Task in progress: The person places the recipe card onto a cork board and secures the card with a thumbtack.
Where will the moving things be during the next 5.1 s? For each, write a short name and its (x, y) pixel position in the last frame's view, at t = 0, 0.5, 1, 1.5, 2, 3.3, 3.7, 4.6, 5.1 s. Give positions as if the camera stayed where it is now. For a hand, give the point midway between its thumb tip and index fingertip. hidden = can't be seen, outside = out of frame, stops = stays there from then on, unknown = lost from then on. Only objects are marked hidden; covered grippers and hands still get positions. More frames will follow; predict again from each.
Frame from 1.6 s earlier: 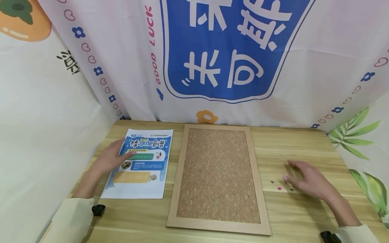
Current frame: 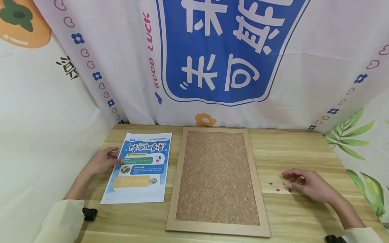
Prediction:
blue and white recipe card: (141, 166) (142, 167) (144, 168) (145, 168) (145, 167) (137, 158) (140, 157) (156, 158) (168, 157)
pink thumbtack: (284, 184) (284, 184) (284, 184) (283, 183) (283, 184) (283, 184) (283, 182) (278, 173) (274, 168)
left hand: (116, 154) (115, 156) (117, 157) (118, 156) (117, 155) (107, 147) (110, 147) (126, 147) (137, 145)
right hand: (278, 180) (277, 182) (277, 184) (275, 184) (275, 184) (274, 183) (274, 182) (271, 172) (267, 168)

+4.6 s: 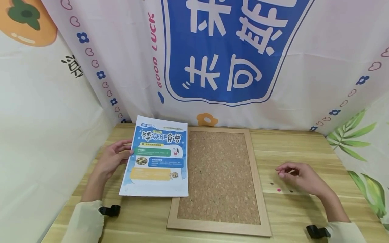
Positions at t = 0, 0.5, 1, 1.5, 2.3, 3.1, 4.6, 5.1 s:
blue and white recipe card: (158, 157) (170, 156) (182, 158) (193, 162) (208, 164) (217, 167) stops
pink thumbtack: (280, 173) (275, 168) (272, 164) (267, 160) (259, 157) (252, 154) (245, 152) (245, 152)
left hand: (128, 145) (140, 144) (153, 144) (164, 146) (180, 148) (189, 152) (189, 156) (188, 159)
right hand: (272, 172) (269, 168) (265, 163) (260, 160) (252, 157) (245, 154) (237, 153) (237, 152)

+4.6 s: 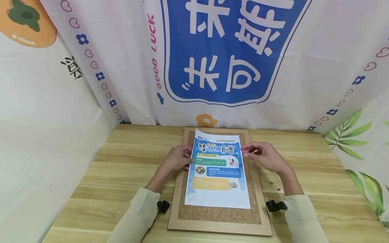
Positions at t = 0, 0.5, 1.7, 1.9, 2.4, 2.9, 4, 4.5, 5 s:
pink thumbtack: (244, 152) (245, 152) (237, 148) (235, 146) (229, 146) (225, 145) (219, 141) (216, 142) (214, 141)
right hand: (237, 153) (237, 152) (230, 148) (229, 146) (223, 145) (219, 144) (213, 140) (210, 142) (208, 141)

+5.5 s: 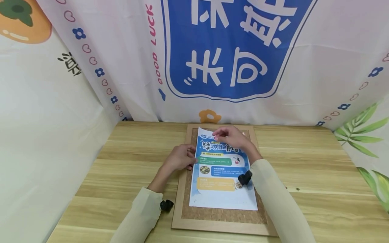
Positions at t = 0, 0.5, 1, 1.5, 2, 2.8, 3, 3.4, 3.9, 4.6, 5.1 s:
pink thumbtack: (215, 137) (212, 135) (210, 135) (210, 135) (210, 135) (208, 133) (207, 134) (206, 133) stops
right hand: (208, 136) (205, 135) (203, 134) (203, 134) (203, 134) (201, 133) (200, 133) stops

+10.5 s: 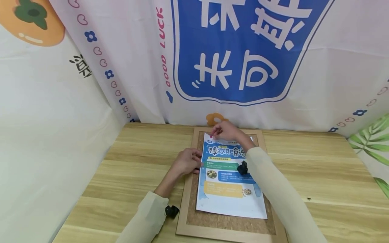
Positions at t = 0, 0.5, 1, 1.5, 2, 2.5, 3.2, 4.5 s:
right hand: (207, 137) (218, 137) (235, 143) (249, 148) (261, 156) (270, 164) (281, 174) (289, 189)

